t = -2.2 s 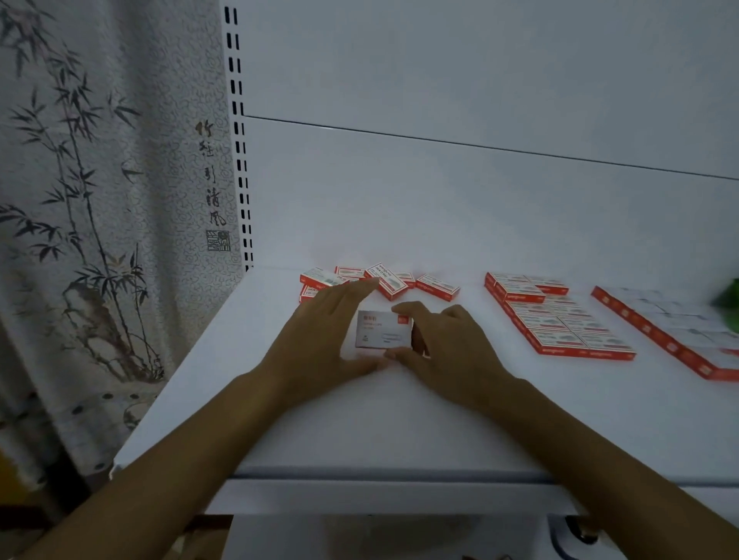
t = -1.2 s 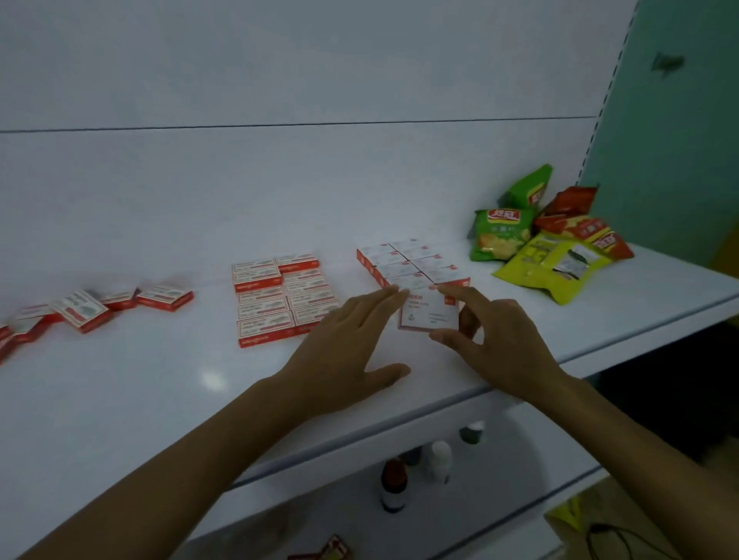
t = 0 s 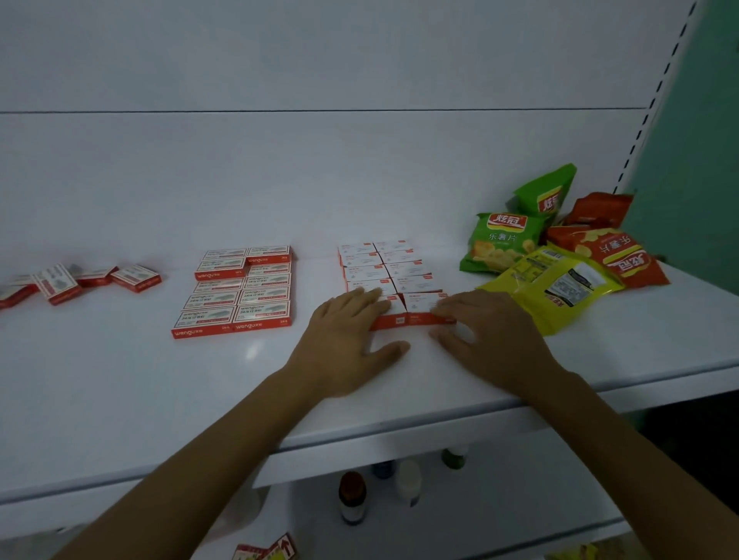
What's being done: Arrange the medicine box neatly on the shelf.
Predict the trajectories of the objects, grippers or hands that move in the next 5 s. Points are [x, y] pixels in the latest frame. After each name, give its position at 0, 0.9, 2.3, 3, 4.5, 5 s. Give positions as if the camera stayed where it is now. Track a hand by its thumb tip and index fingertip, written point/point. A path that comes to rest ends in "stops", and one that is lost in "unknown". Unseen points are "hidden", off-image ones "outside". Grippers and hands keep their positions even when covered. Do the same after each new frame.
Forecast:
small red and white printed box: [57, 283] [57, 283] [57, 283] [51, 290] [275, 298] [268, 274]
left hand: [406, 340]/[392, 295] [401, 335]/[389, 287] outside outside [226, 325]/[222, 269] [241, 302]/[233, 259]
right hand: [433, 326]/[436, 314] [429, 332]/[435, 298] outside/[25, 298] [28, 304]/[50, 272] [257, 305]/[268, 274] [253, 279]/[259, 274]

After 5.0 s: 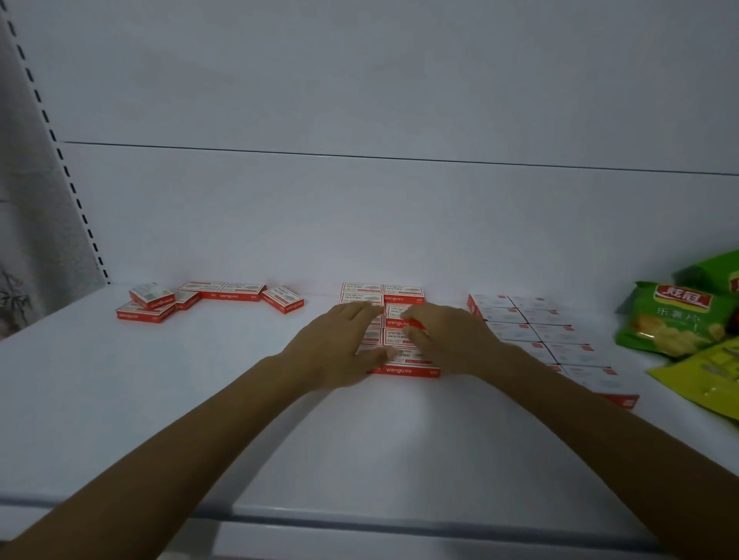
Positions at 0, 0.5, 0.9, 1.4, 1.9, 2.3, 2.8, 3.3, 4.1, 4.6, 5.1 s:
small red and white printed box: [283, 299] [283, 299] [283, 299] [283, 299] [276, 294] [278, 303] [223, 302] [224, 302] [389, 334] [359, 330] [353, 313]
left hand: [397, 346]/[386, 299] [392, 339]/[381, 295] [341, 324]/[337, 283] [241, 310]/[245, 267] [221, 322]/[238, 280] [227, 335]/[246, 291] [198, 283]/[211, 289] [193, 289]/[205, 291] [351, 335]/[350, 284] [346, 353]/[348, 297] [336, 332]/[340, 288]
right hand: [402, 322]/[401, 315] [393, 316]/[396, 302] [369, 315]/[373, 287] [270, 302]/[280, 280] [265, 300]/[276, 290] [260, 309]/[268, 292] [194, 314]/[203, 275] [206, 327]/[224, 275] [379, 347]/[387, 312] [342, 357]/[345, 331] [343, 339]/[341, 316]

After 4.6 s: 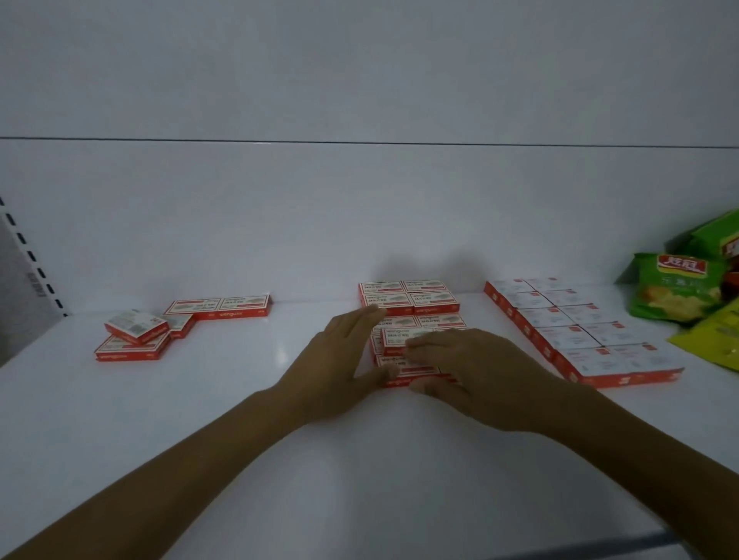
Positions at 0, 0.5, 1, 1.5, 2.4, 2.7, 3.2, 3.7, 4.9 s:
small red and white printed box: [406, 338] [389, 318] stops
small red and white printed box: [136, 326] [136, 326] [136, 326] [136, 326] [136, 326] [134, 324] [116, 320] [128, 365] [133, 368]
left hand: [400, 367]/[386, 303] [386, 345]/[375, 294] [392, 339]/[388, 298] [385, 339]/[375, 291] [85, 386]/[96, 320] [10, 410]/[40, 337] [59, 341]/[87, 320] [105, 369]/[102, 356] [106, 399]/[105, 342]
right hand: [407, 374]/[394, 342] [394, 352]/[379, 324] [393, 349]/[380, 321] [392, 345]/[381, 316] [144, 338]/[148, 307] [106, 331]/[127, 302] [90, 341]/[89, 274] [92, 385]/[140, 321] [107, 395]/[108, 340]

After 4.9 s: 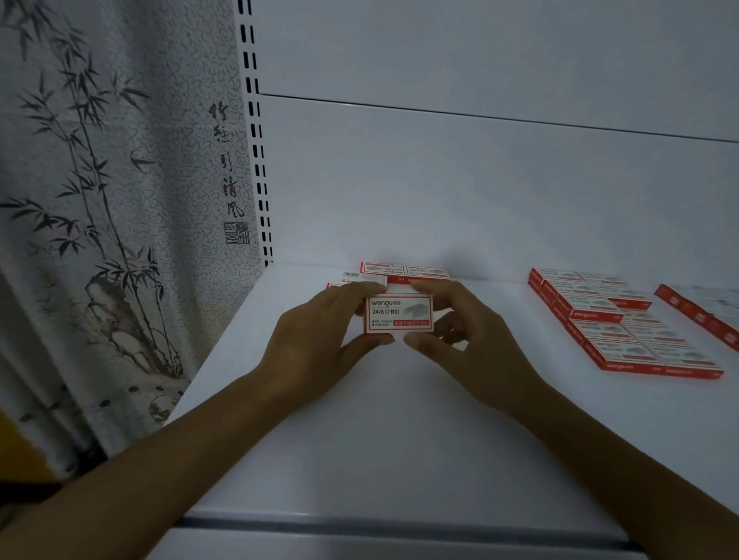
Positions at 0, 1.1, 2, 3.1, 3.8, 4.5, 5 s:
small red and white printed box: [398, 313] [474, 287] outside [659, 321] [643, 309] stops
left hand: [388, 335]/[378, 287] [475, 302]/[478, 250] outside/[736, 263] [672, 341]/[629, 303] [667, 344]/[628, 306] [629, 332]/[604, 280] [412, 324]/[392, 280]
right hand: [402, 331]/[410, 283] [471, 315]/[482, 270] outside [683, 333]/[657, 308] [666, 336]/[641, 305] [631, 312]/[617, 273] [424, 320]/[414, 283]

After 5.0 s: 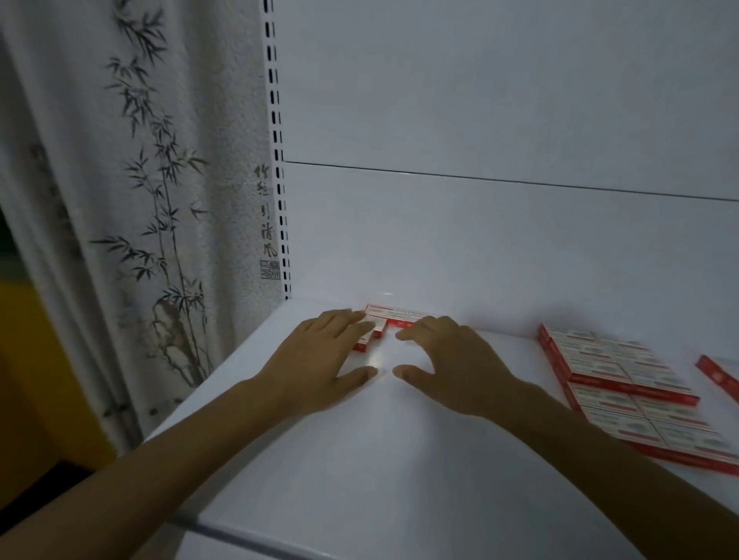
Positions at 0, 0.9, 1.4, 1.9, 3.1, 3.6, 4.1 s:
small red and white printed box: [361, 341] [361, 348] [359, 349] [389, 346] [618, 407] [611, 393] [605, 389]
left hand: [377, 367]/[372, 323] [343, 358]/[343, 315] [345, 358]/[350, 327] [368, 357]/[378, 318] [664, 439]/[618, 352] [650, 425]/[608, 353] [628, 421]/[598, 362]
right hand: [391, 364]/[392, 328] [366, 362]/[372, 334] [369, 360]/[370, 328] [380, 364]/[393, 319] [622, 419]/[619, 376] [624, 399]/[616, 380] [620, 399]/[615, 381]

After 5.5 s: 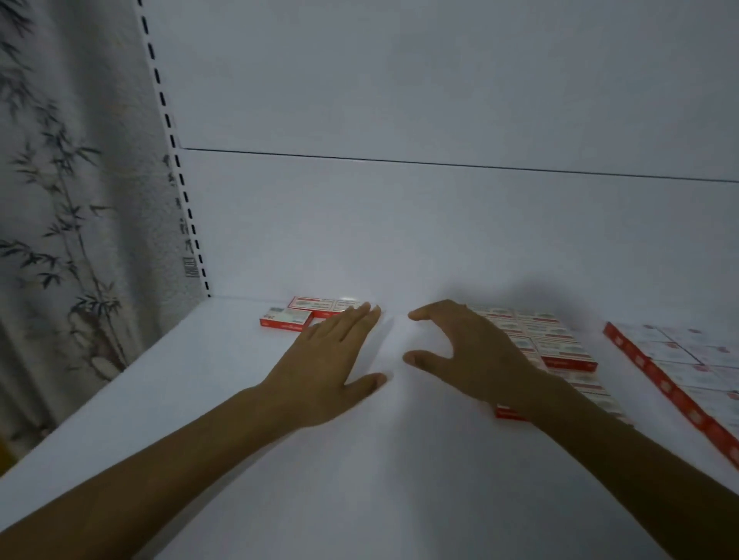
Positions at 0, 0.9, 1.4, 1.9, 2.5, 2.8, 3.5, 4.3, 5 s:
small red and white printed box: [285, 319] [288, 343] [290, 346] [293, 346] [329, 316] [400, 324] [617, 353] [564, 377] [557, 372]
left hand: [393, 373]/[380, 302] [261, 359]/[271, 300] [265, 366]/[267, 305] [263, 360]/[271, 318] [296, 344]/[301, 309] [389, 357]/[378, 320] [584, 420]/[569, 345] [575, 405]/[543, 357] [571, 405]/[558, 356]
right hand: [403, 351]/[406, 310] [270, 358]/[285, 325] [292, 319]/[279, 335] [295, 313]/[278, 336] [319, 303]/[308, 310] [386, 301]/[371, 310] [610, 345]/[611, 327] [589, 385]/[589, 347] [572, 380]/[570, 344]

